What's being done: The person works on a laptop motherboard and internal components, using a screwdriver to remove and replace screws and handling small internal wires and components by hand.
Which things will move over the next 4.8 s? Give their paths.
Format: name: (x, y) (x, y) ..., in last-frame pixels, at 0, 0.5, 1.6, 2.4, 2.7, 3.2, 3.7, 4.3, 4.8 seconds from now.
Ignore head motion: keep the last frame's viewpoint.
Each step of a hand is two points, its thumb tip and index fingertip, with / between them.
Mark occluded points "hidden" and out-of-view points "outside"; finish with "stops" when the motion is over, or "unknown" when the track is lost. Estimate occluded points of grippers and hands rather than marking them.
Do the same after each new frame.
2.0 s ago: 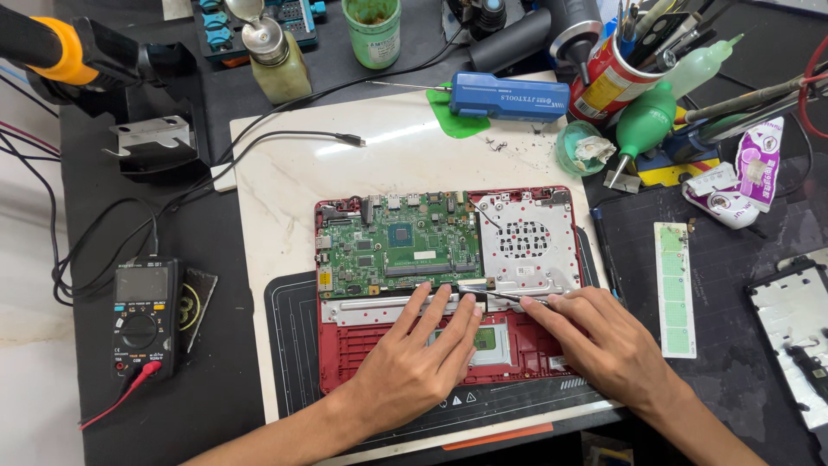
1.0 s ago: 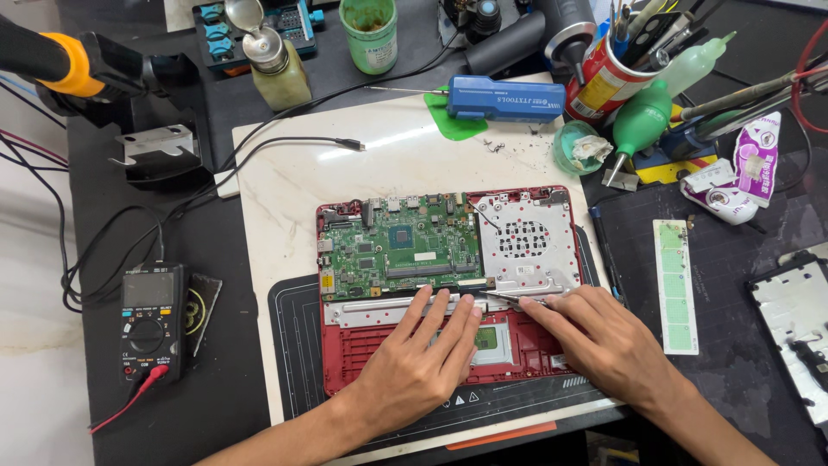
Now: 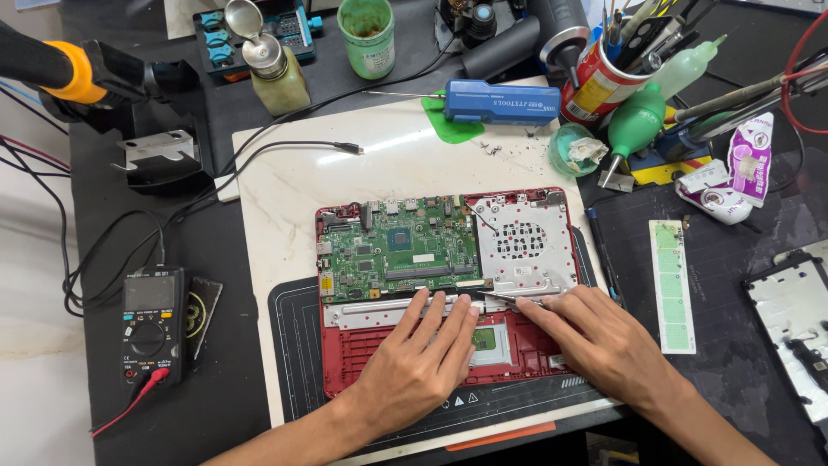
metal tweezers: (528, 303) (528, 301) (603, 246) (583, 212) stops
left hand: (467, 351)/(467, 308) (468, 352)/(467, 307) (465, 350)/(468, 313) (466, 352)/(472, 309) (421, 315)/(420, 272) (336, 246)/(346, 211) (345, 236)/(355, 205) (371, 207)/(373, 183) unknown
right hand: (561, 337)/(525, 297) (562, 333)/(525, 292) (608, 271)/(610, 244) (599, 282)/(610, 251) (522, 411)/(525, 366) (508, 398)/(521, 362) (510, 385)/(523, 353) (515, 357)/(540, 338) (525, 285)/(528, 268)

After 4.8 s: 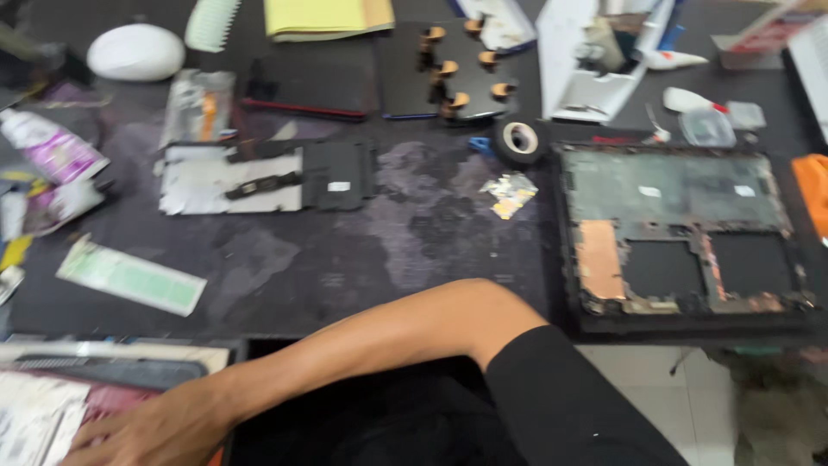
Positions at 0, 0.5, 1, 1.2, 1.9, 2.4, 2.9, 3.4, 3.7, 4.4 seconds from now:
black laptop speaker: (263, 186) (263, 186) (263, 186) (263, 186) (213, 186) (119, 301) outside outside outside outside
black laptop speaker: (264, 151) (264, 151) (264, 151) (264, 151) (206, 169) (144, 258) (94, 436) (135, 459) (166, 461) (204, 452)
right hand: outside (124, 462)/(114, 455) (223, 193)/(219, 181) (226, 209)/(214, 172) (219, 194)/(210, 168) (133, 295)/(142, 294) outside outside outside outside

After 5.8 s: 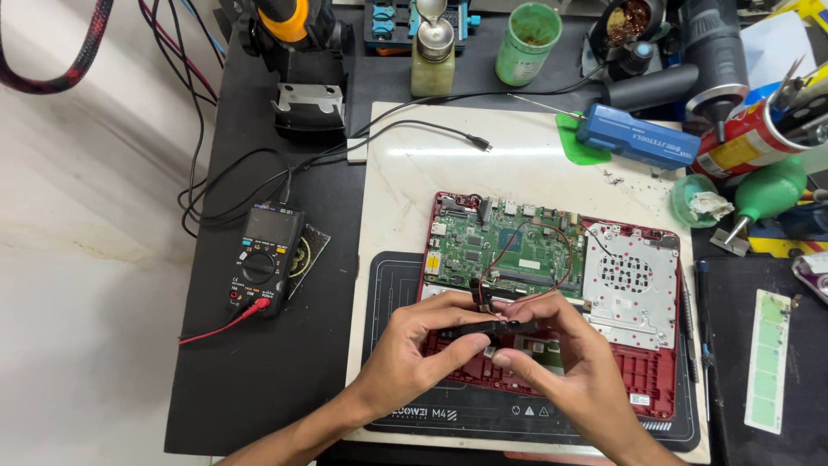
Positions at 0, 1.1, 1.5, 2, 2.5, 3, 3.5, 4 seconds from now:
black laptop speaker: (476, 330) (429, 333) (428, 340) (422, 338) (424, 335) (426, 331) (429, 328) (436, 327)
black laptop speaker: (484, 298) (588, 326) (610, 324) (612, 324) (631, 326) (672, 324) (680, 325) (646, 314)
left hand: (483, 348)/(498, 323) (445, 354)/(438, 313) (437, 388)/(436, 289) (430, 386)/(433, 297) (430, 384)/(432, 299) (427, 381)/(431, 303) (426, 361)/(433, 299) (444, 342)/(447, 289)
right hand: (504, 356)/(516, 325) (598, 324)/(594, 314) (619, 321)/(616, 311) (622, 319)/(611, 308) (638, 321)/(626, 307) (675, 307)/(647, 290) (677, 315)/(657, 286) (658, 333)/(662, 290)

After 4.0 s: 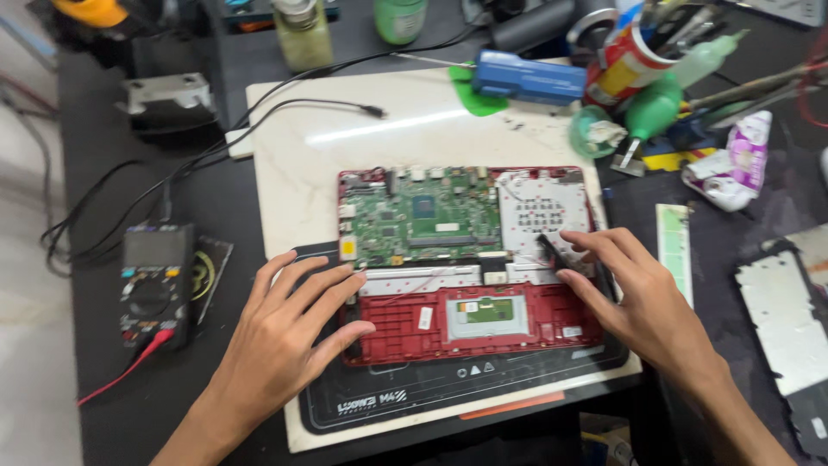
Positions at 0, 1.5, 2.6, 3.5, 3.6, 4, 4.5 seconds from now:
metal tweezers: (596, 223) (487, 285) (449, 319) (444, 301) (446, 300) (451, 296) (513, 295)
black laptop speaker: (351, 324) (356, 345) (356, 345) (356, 345) (356, 345) (356, 345) hidden
left hand: (365, 335)/(358, 279) (355, 330)/(363, 308) (348, 332)/(368, 305) (356, 326)/(369, 307) (358, 327)/(369, 306) (352, 325)/(372, 305) (369, 326)/(387, 298)
right hand: (573, 274)/(570, 232) (480, 307)/(465, 292) (434, 328)/(436, 304) (433, 318)/(432, 294) (432, 316)/(433, 294) (437, 309)/(436, 288) (490, 307)/(490, 282)

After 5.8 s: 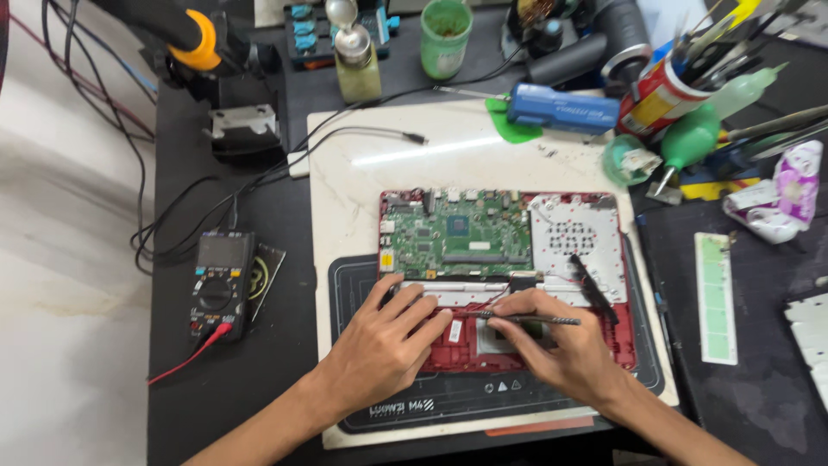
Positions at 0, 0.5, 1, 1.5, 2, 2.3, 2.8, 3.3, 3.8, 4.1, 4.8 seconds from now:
metal tweezers: (520, 317) (516, 310) (515, 303) (523, 320) (524, 311) (524, 310) (545, 309) (542, 307) (540, 294) (541, 292) (682, 301)
left hand: (429, 341)/(442, 316) (428, 343)/(444, 317) (427, 343)/(445, 319) (426, 344)/(445, 317) (434, 341)/(444, 321) (437, 342)/(449, 316) (435, 340)/(455, 311) (438, 341)/(456, 313) (438, 341)/(456, 313) (444, 338)/(463, 309) (460, 335)/(487, 307)
right hand: (498, 327)/(503, 309) (494, 320)/(495, 307) (492, 318)/(492, 308) (500, 332)/(503, 313) (503, 322)/(506, 305) (505, 322)/(505, 306) (524, 319)/(522, 300) (520, 317)/(521, 299) (519, 307)/(515, 304) (517, 306)/(516, 306) (644, 306)/(651, 289)

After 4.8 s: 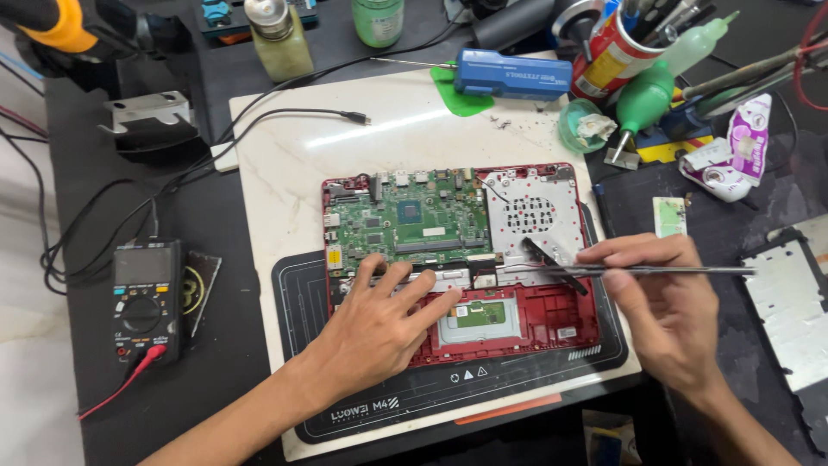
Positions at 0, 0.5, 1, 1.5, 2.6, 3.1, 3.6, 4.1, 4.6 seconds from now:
metal tweezers: (647, 269) (603, 275) (609, 283) (638, 295) (572, 313) (560, 315) (560, 317) (563, 316) (559, 308)
black laptop speaker: (554, 265) (571, 269) (593, 283) (616, 295) (584, 277) stops
left hand: (426, 323)/(451, 292) (428, 321)/(460, 291) (430, 319)/(460, 292) (433, 319)/(466, 292) (449, 322)/(472, 298) (452, 325)/(471, 300) (452, 328)/(473, 300) (453, 327)/(472, 295) (453, 329)/(477, 294)
right hand: (610, 277)/(616, 259) (576, 276)/(578, 255) (575, 299)/(580, 259) (604, 304)/(615, 276) (549, 321)/(553, 302) (540, 321)/(543, 302) stops

